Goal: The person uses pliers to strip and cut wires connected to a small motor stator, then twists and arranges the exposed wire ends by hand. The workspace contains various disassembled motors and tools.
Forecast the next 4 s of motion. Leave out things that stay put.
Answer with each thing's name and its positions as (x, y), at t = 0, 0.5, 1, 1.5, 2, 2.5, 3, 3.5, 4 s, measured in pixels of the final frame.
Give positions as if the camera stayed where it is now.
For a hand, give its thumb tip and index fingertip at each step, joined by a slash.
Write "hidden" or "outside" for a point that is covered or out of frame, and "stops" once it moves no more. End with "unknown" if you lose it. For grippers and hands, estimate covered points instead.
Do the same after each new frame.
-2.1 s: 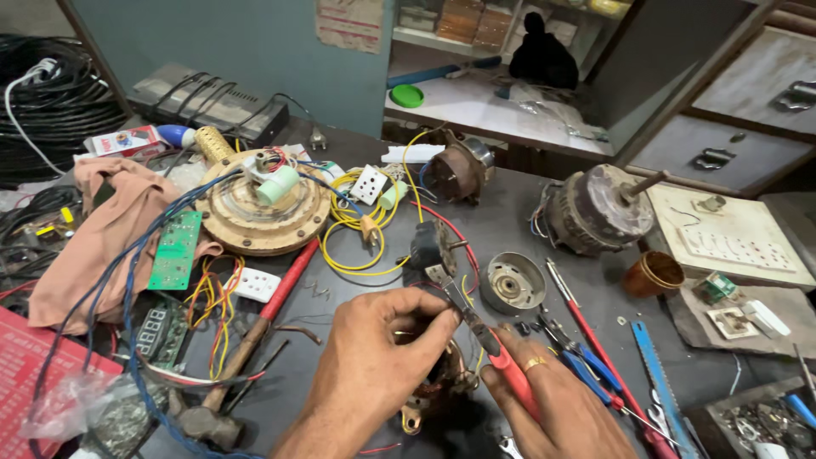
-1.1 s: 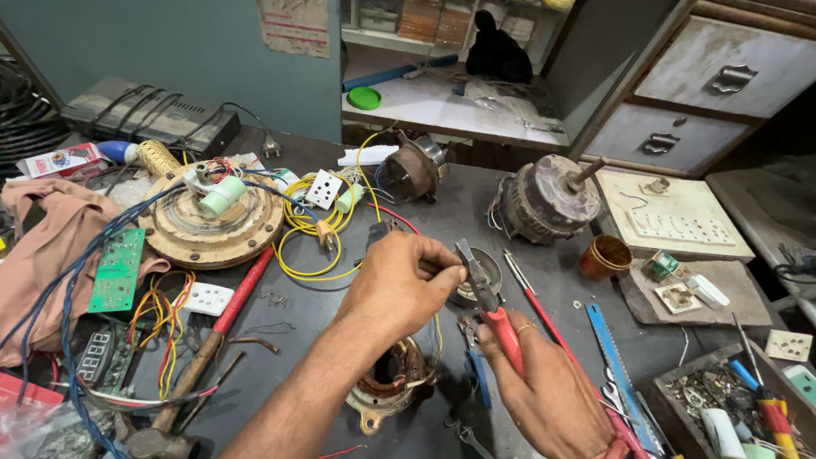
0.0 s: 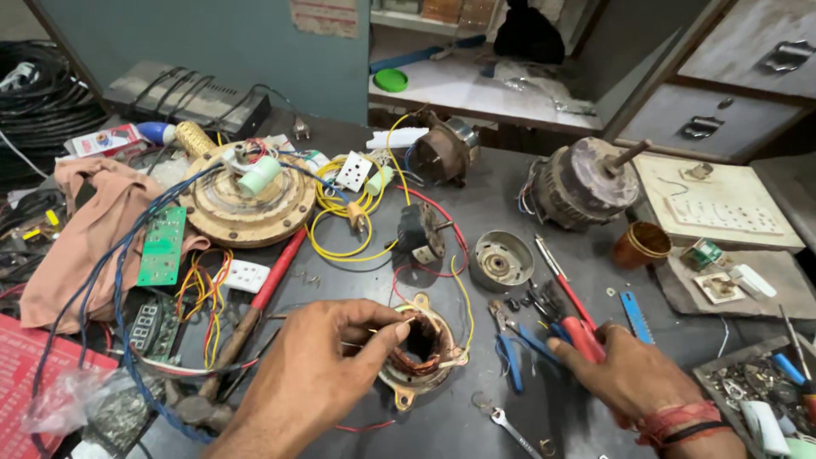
red-handled pliers: (574, 329) (551, 329) stops
tiny pale insulation sleeve: (407, 320) (421, 336) (428, 337) (420, 344) (416, 346) (412, 347) (407, 350) hidden hidden
left hand: (404, 331)/(403, 323) (410, 348)/(412, 340) (418, 350)/(421, 342) (385, 364)/(393, 336) stops
right hand: (556, 345)/(602, 347) (450, 357)/(438, 326) (448, 348)/(437, 334) (430, 357)/(430, 340) (426, 361)/(424, 341) (425, 361)/(423, 343) (421, 362)/(418, 345) (414, 366)/(412, 346) (414, 363)/(411, 343)

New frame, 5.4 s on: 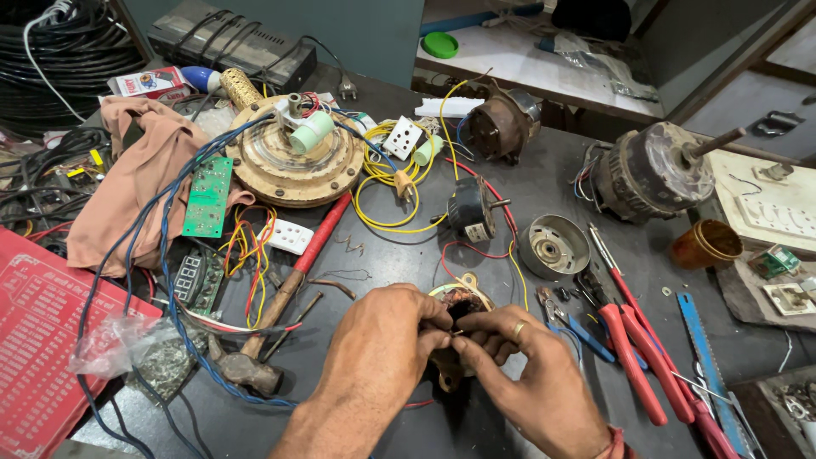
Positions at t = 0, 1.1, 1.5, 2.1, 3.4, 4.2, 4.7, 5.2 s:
short thin red wire: (416, 405) (416, 405) (416, 405) (416, 405) (381, 399) (461, 341) (445, 318) (443, 305)
left hand: (442, 339)/(444, 316) (446, 348)/(447, 316) (453, 343)/(451, 323) (450, 345)/(449, 322) (401, 296)/(393, 273) (446, 357)/(454, 344) (439, 317)/(430, 307) (432, 311)/(427, 299)
right hand: (464, 350)/(462, 323) (470, 352)/(471, 326) (467, 353)/(471, 325) (481, 347)/(477, 318) (441, 421)/(436, 395) (494, 367)/(493, 335) (489, 355)/(487, 325) (459, 351)/(460, 322)

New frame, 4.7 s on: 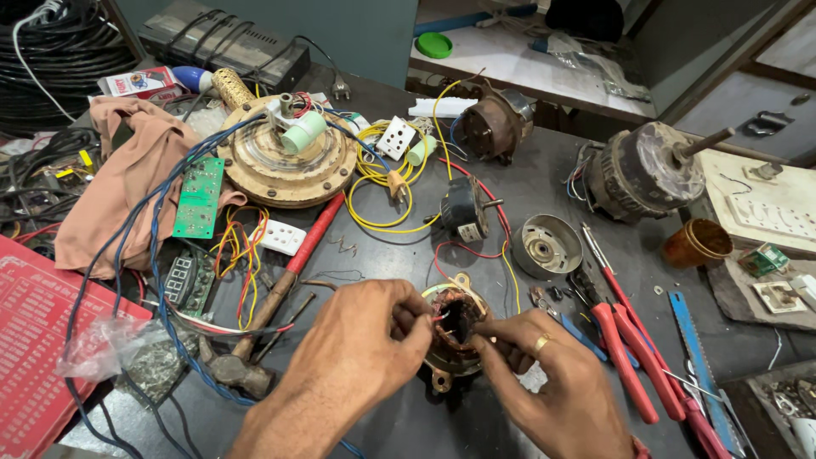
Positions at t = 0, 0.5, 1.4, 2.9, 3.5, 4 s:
short thin red wire: (436, 319) (434, 306) (460, 307) (378, 296) (398, 378) (399, 303)
left hand: (431, 318)/(422, 308) (423, 312)/(418, 300) (451, 313)/(439, 302) (421, 288)/(402, 290) (404, 243)/(407, 244) (438, 278)/(429, 274)
right hand: (481, 355)/(479, 326) (451, 352)/(452, 323) (527, 314)/(507, 308) (518, 324)/(518, 305) (426, 397)/(427, 358) (464, 411)/(456, 401)

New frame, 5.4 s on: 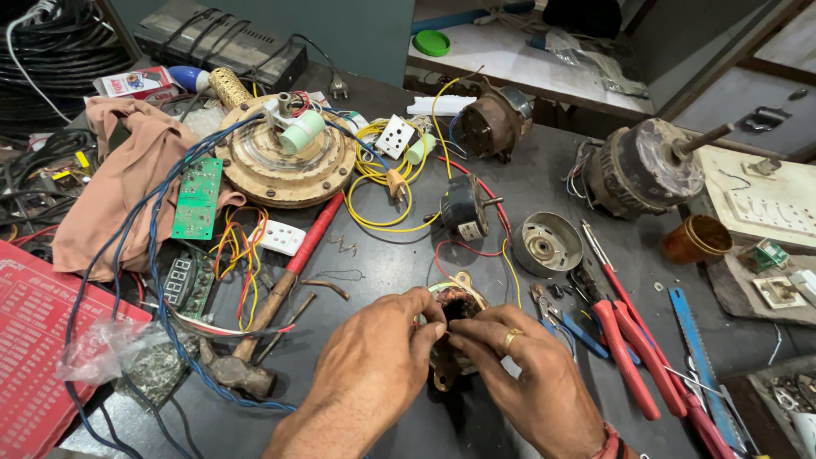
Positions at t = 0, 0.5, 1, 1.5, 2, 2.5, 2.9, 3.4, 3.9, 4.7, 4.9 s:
left hand: (435, 332)/(431, 314) (438, 332)/(439, 312) (437, 335)/(442, 316) (441, 342)/(440, 329) (444, 341)/(439, 332) (440, 343)/(442, 330) stops
right hand: (466, 351)/(457, 323) (464, 348)/(458, 325) (465, 346)/(460, 325) (463, 342)/(462, 341) (462, 339)/(463, 340) (464, 340)/(461, 344) (474, 338)/(462, 344) (465, 336)/(460, 344) (482, 362)/(483, 340) (486, 363)/(461, 332) (485, 361)/(458, 330)

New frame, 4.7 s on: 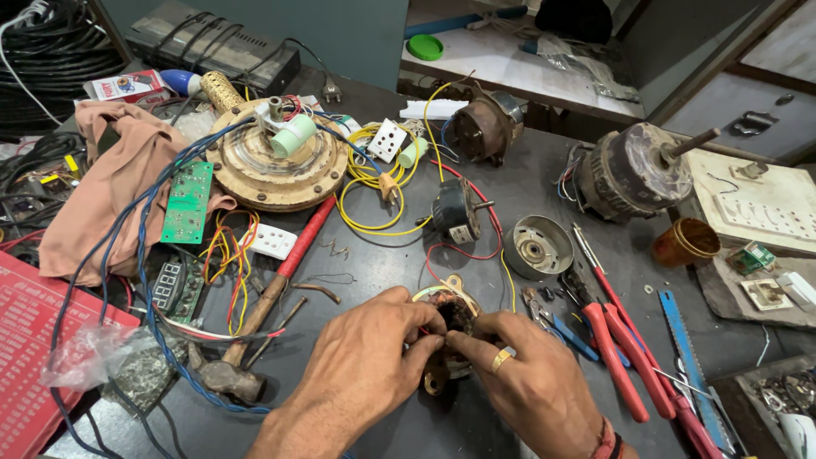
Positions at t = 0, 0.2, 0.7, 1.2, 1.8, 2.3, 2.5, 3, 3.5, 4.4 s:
right hand: (478, 365)/(453, 335) (477, 363)/(450, 333) (465, 357)/(454, 329) (462, 340)/(453, 345) (455, 356)/(452, 335) (470, 342)/(471, 333) (472, 365)/(468, 339) (466, 357)/(454, 330) (475, 338)/(475, 324) (471, 350)/(462, 322)

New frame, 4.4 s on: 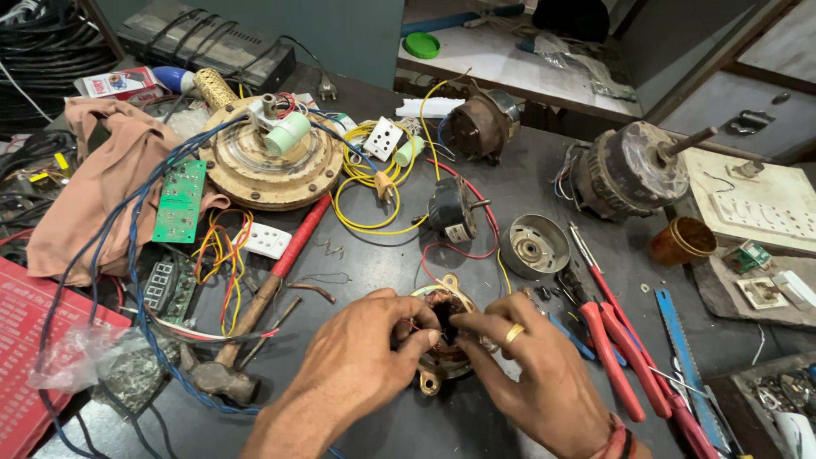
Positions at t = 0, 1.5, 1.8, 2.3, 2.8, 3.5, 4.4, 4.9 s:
short thin red wire: (414, 328) (414, 328) (417, 327) (415, 328) (413, 327) (432, 332) stops
left hand: (432, 339)/(431, 326) (438, 337)/(428, 328) (433, 337)/(428, 324) (436, 337)/(428, 323) (436, 337)/(427, 324) (419, 338)/(418, 318) (416, 337)/(413, 315) (418, 341)/(411, 322)
right hand: (467, 350)/(458, 321) (464, 352)/(450, 326) (449, 344)/(450, 334) (461, 357)/(450, 319) (456, 343)/(450, 323) (457, 334)/(458, 325) (450, 332)/(451, 322) (442, 339)/(445, 324)

